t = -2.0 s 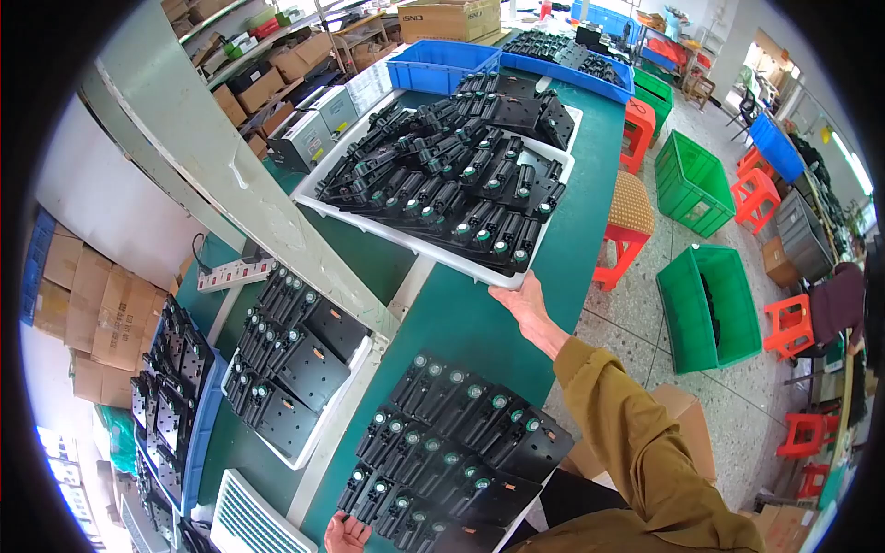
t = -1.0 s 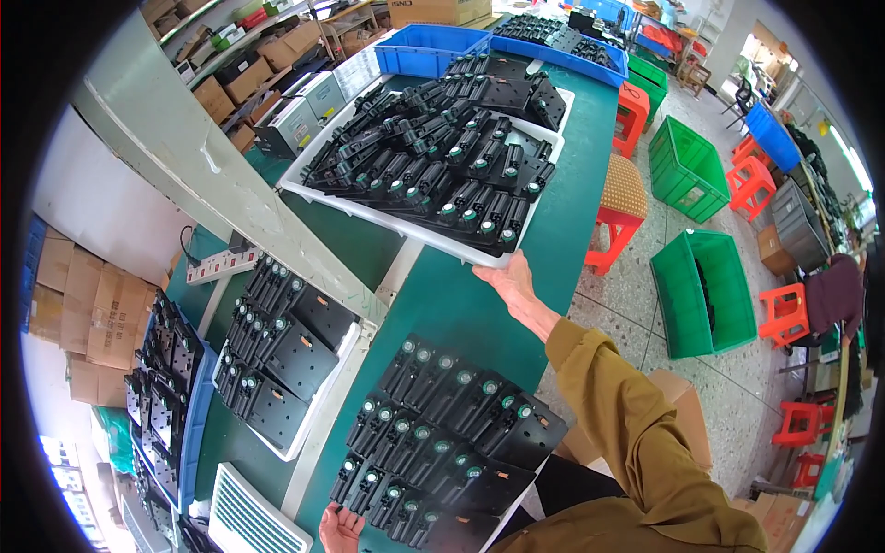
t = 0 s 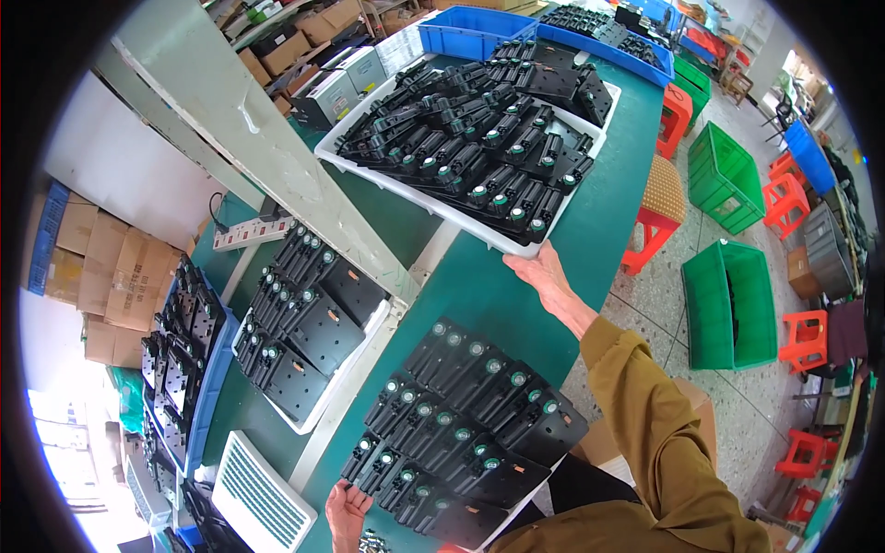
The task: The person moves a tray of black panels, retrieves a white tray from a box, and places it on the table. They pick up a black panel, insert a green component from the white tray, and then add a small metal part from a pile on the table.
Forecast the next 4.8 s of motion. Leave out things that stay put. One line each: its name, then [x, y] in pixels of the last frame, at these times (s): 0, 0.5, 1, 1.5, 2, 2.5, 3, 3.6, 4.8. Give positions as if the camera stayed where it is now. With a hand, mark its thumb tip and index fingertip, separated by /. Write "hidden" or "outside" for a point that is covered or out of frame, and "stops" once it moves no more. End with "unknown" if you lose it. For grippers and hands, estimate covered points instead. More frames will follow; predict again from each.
left hand: [335, 485]/[344, 485] [337, 484]/[346, 485] [334, 484]/[341, 482] [334, 489]/[343, 484] [331, 502]/[335, 500] [334, 505]/[340, 505] [330, 511]/[337, 511] [339, 502]/[342, 500] [338, 480]/[353, 474]
right hand: [504, 255]/[520, 236] [498, 243]/[511, 234] [527, 270]/[546, 252] [626, 258]/[628, 251] [603, 148]/[604, 152] [603, 135]/[601, 141] [604, 136]/[603, 142] [625, 165]/[624, 168] [601, 392]/[583, 400]

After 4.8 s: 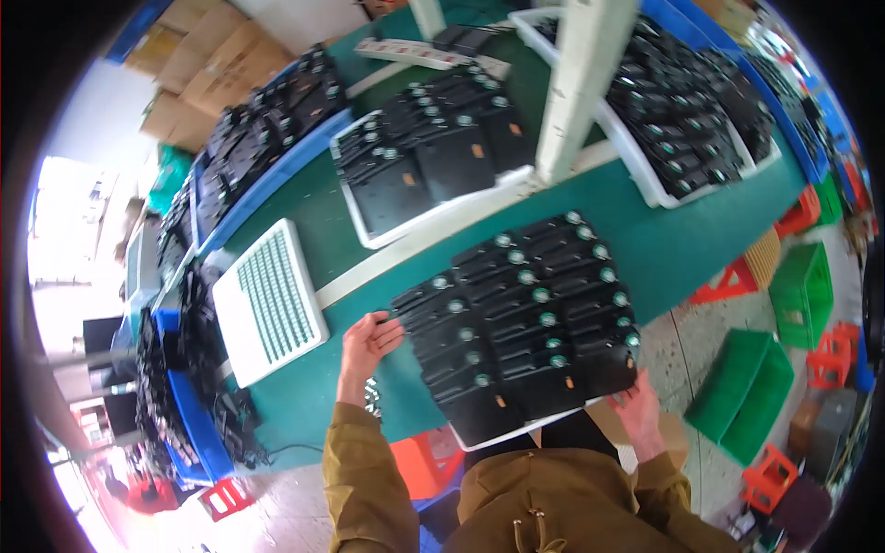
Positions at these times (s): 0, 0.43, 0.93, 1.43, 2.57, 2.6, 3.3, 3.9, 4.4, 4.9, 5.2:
white tray of neatly stacked black panels: [519, 329] [520, 329] [523, 330] [531, 317] [563, 292] stops
left hand: [365, 315]/[384, 316] [373, 330]/[400, 318] [392, 340]/[409, 323] [390, 334]/[414, 314] [414, 310]/[416, 298] [418, 309]/[417, 297] [418, 313]/[414, 290] [424, 309]/[423, 290] stops
right hand: [643, 370]/[623, 368] [651, 358]/[629, 350] [652, 355]/[631, 344] [659, 340]/[641, 332] [663, 322]/[645, 313] [664, 324]/[646, 316] [736, 285]/[740, 279] [780, 203]/[793, 187] [689, 314]/[681, 293] [735, 291]/[742, 256] [739, 304]/[740, 262]

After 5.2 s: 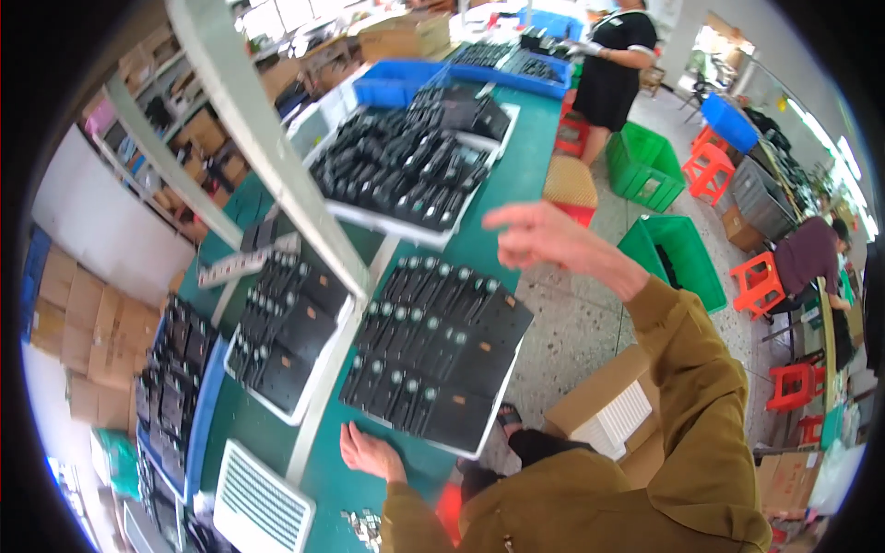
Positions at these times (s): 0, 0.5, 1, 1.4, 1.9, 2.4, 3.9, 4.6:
right hand: [511, 242]/[498, 218] [488, 447]/[472, 419] [487, 496]/[472, 487] [519, 365]/[514, 340] [486, 224]/[488, 195] [446, 133]/[457, 109] [437, 126]/[440, 109] [501, 486]/[482, 478]

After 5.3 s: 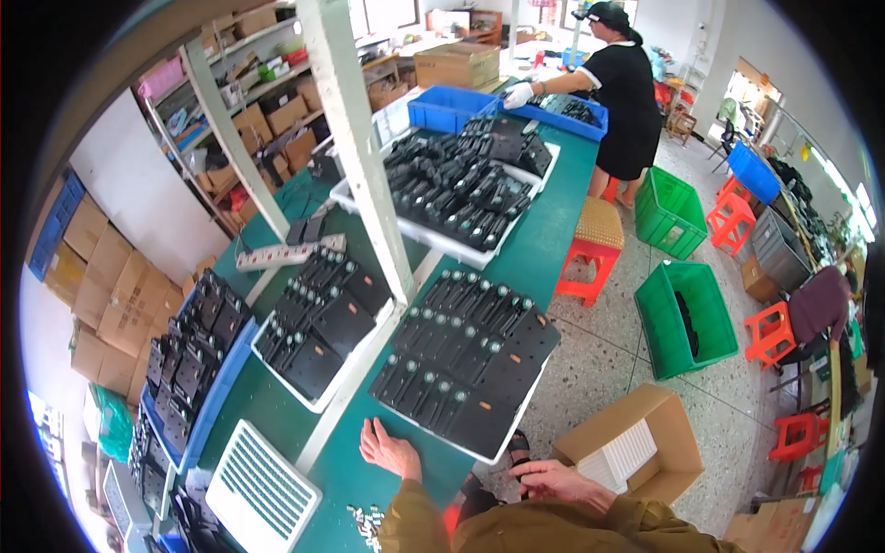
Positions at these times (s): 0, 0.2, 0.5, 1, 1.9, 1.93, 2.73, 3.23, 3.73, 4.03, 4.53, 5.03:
left hand: [389, 438]/[376, 419] [389, 435]/[376, 414] [386, 438]/[375, 419] [358, 419]/[352, 408] [369, 410]/[372, 399] stops
right hand: [524, 479]/[511, 474] [534, 465]/[527, 459] [551, 426]/[552, 417] [539, 402]/[525, 401] unknown

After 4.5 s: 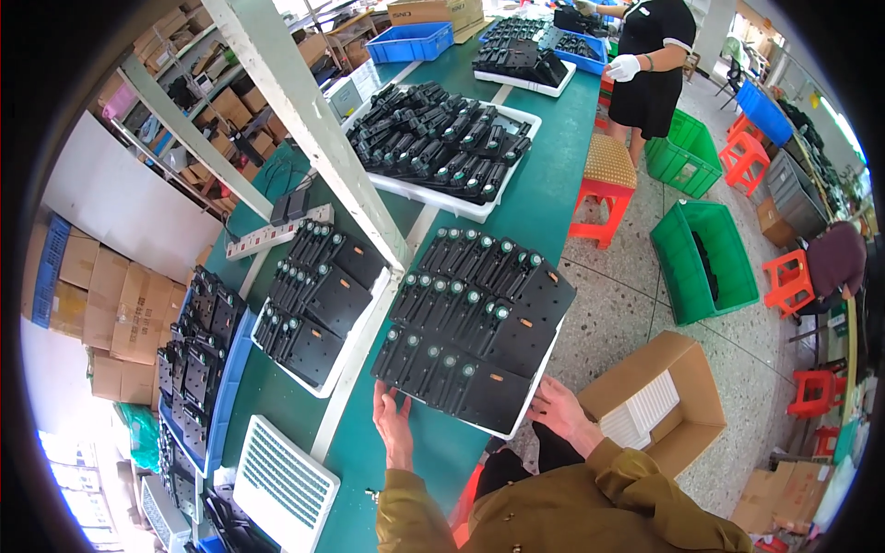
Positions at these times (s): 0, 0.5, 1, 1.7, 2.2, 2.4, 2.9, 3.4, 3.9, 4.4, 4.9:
white tray of neatly stacked black panels: [472, 326] [473, 326] [472, 325] [472, 326] [474, 323] [478, 314] [490, 283] [496, 249] [497, 236] [495, 227] [497, 224]
left hand: [383, 394]/[380, 378] [382, 394]/[379, 379] [383, 395]/[379, 380] [383, 394]/[380, 380] [384, 391]/[381, 377] [388, 381]/[386, 368] [404, 347]/[402, 335] [416, 310]/[413, 299] [417, 283]/[413, 274] [422, 273]/[418, 260] [429, 270]/[423, 258]
right hand: [542, 383]/[533, 375] [539, 382]/[533, 374] [539, 382]/[533, 375] [538, 383]/[530, 376] [539, 379]/[532, 373] [543, 369]/[536, 362] [557, 335]/[550, 328] [562, 296]/[554, 291] [560, 280]/[550, 278] [557, 271]/[550, 268] [560, 262]/[552, 258]

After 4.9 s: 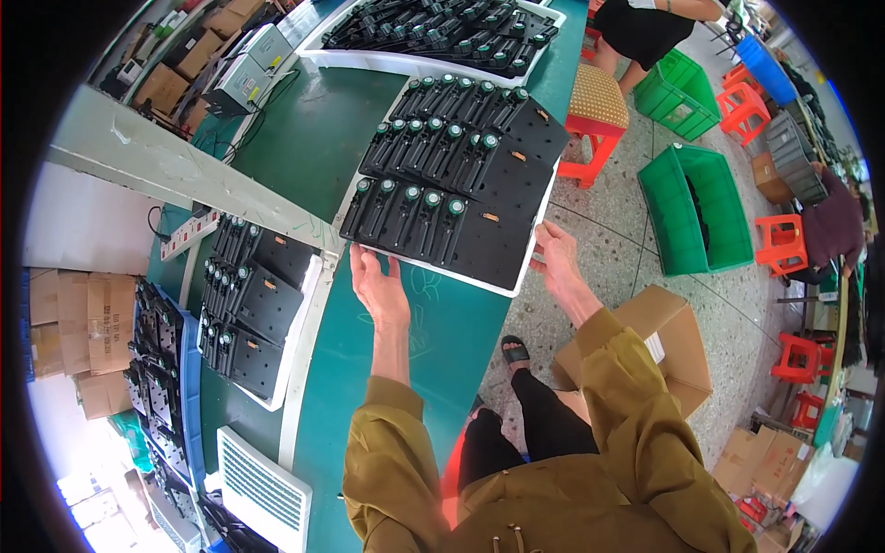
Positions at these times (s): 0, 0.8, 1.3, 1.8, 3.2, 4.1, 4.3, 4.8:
left hand: [367, 251]/[360, 233] [364, 250]/[357, 231] [370, 245]/[364, 228] [375, 251]/[370, 233] [439, 417]/[430, 395] stops
right hand: [536, 225]/[526, 218] [536, 224]/[525, 217] [533, 219]/[524, 211] [533, 218]/[527, 211] [563, 126]/[558, 127] [560, 128]/[560, 123] [567, 130]/[563, 126] [563, 131]/[561, 130]

